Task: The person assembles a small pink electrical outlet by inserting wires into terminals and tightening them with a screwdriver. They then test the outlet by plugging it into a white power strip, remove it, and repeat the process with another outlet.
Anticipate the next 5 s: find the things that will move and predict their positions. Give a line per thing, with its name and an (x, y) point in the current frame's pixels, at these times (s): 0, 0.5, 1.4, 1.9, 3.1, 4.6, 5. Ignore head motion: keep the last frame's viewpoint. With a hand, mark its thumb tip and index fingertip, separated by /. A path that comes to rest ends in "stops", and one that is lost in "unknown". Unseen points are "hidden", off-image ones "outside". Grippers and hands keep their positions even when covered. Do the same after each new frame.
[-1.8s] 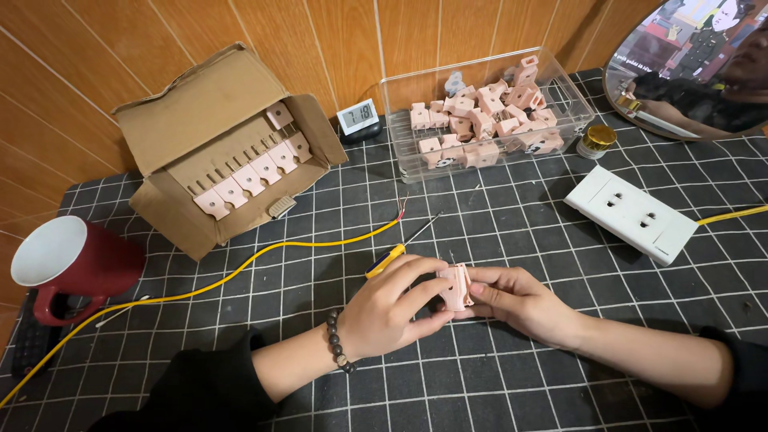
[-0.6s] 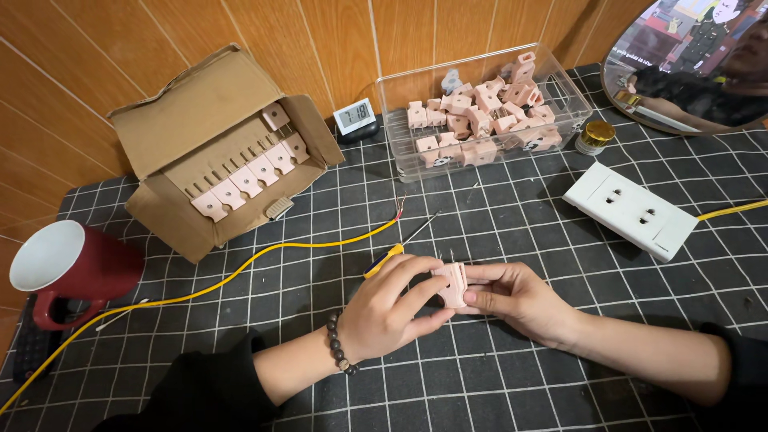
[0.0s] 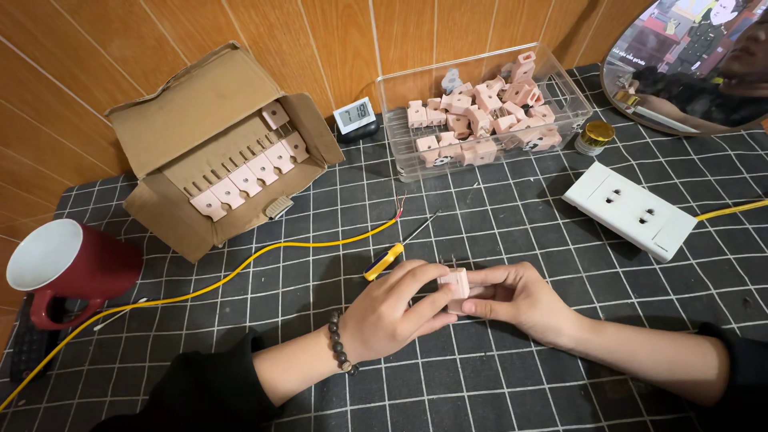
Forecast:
small pink plug: (455, 286) (486, 246) (482, 238) (481, 239) (481, 238) (475, 244) (475, 244)
yellow and blue screwdriver: (396, 250) (397, 242) (426, 274) (429, 275) (423, 272) (437, 284) (427, 278)
left hand: (457, 311)/(455, 286) (407, 256)/(412, 236) (427, 284)/(423, 275) (427, 284)/(421, 282) (428, 285)/(421, 268) (431, 286)/(427, 297) (428, 284)/(437, 274)
right hand: (464, 311)/(445, 278) (480, 252)/(468, 238) (478, 258)/(475, 242) (477, 259)/(475, 244) (480, 251)/(474, 245) (473, 262)/(477, 254) (474, 261)/(476, 253)

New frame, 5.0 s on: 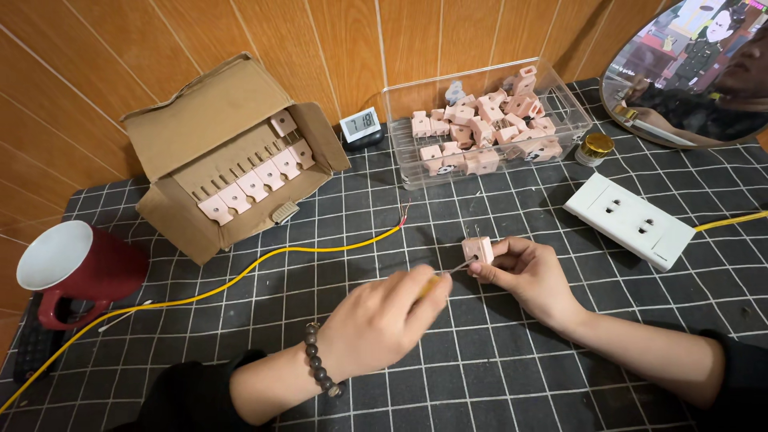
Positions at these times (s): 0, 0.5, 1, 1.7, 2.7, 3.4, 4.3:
small pink plug: (478, 252) (478, 252) (477, 252) (477, 253) (479, 254) (508, 240) (499, 244)
yellow and blue screwdriver: (433, 282) (433, 281) (440, 283) (440, 283) (425, 277) (425, 265) (438, 292)
left hand: (432, 289)/(442, 279) (444, 303)/(432, 277) (439, 300)/(438, 297) (438, 296)/(442, 294) (431, 290)/(422, 261) (422, 268)/(429, 259) (439, 302)/(436, 283)
right hand: (476, 269)/(479, 261) (476, 269)/(478, 261) (476, 270)/(478, 262) (475, 269)/(477, 263) (477, 270)/(480, 259) (503, 259)/(517, 239) (495, 269)/(500, 252)

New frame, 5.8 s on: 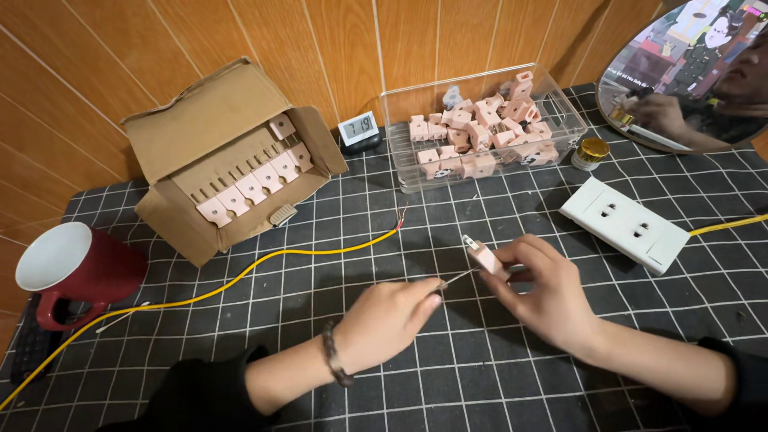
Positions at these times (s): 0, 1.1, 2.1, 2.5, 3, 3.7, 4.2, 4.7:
small pink plug: (485, 258) (485, 259) hidden hidden (185, 188) (183, 182) stops
yellow and blue screwdriver: (437, 288) (417, 270) (404, 277) stops
left hand: (437, 300)/(446, 285) (431, 285)/(423, 256) (200, 186)/(205, 184) (204, 191)/(210, 191) (206, 187)/(220, 200) (332, 233)/(338, 239) (453, 385)/(480, 349) (450, 383)/(472, 347)
right hand: (486, 276)/(493, 266) (475, 277)/(484, 260) (465, 309)/(447, 282) (463, 310)/(445, 293) (462, 310)/(445, 295) (462, 315)/(446, 303) (471, 296)/(457, 290) (415, 147)/(432, 147)

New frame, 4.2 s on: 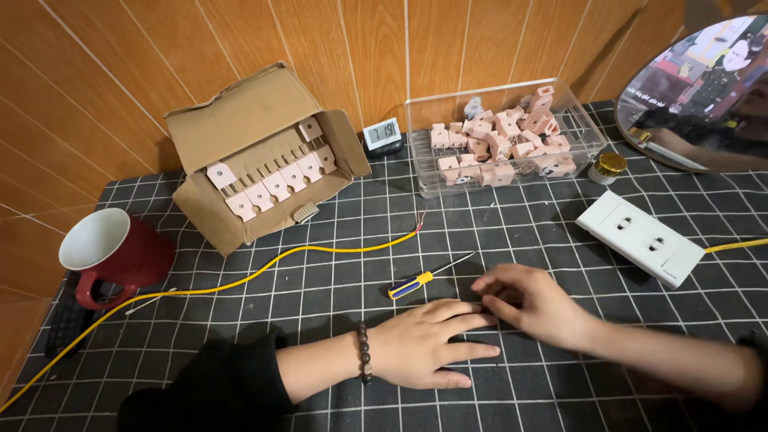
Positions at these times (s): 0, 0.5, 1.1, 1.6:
small pink plug: (449, 167) (447, 162) (460, 92) (502, 271)
right hand: (488, 300)/(475, 293) (437, 153)/(454, 155) (452, 113)/(454, 82) (518, 280)/(489, 246)

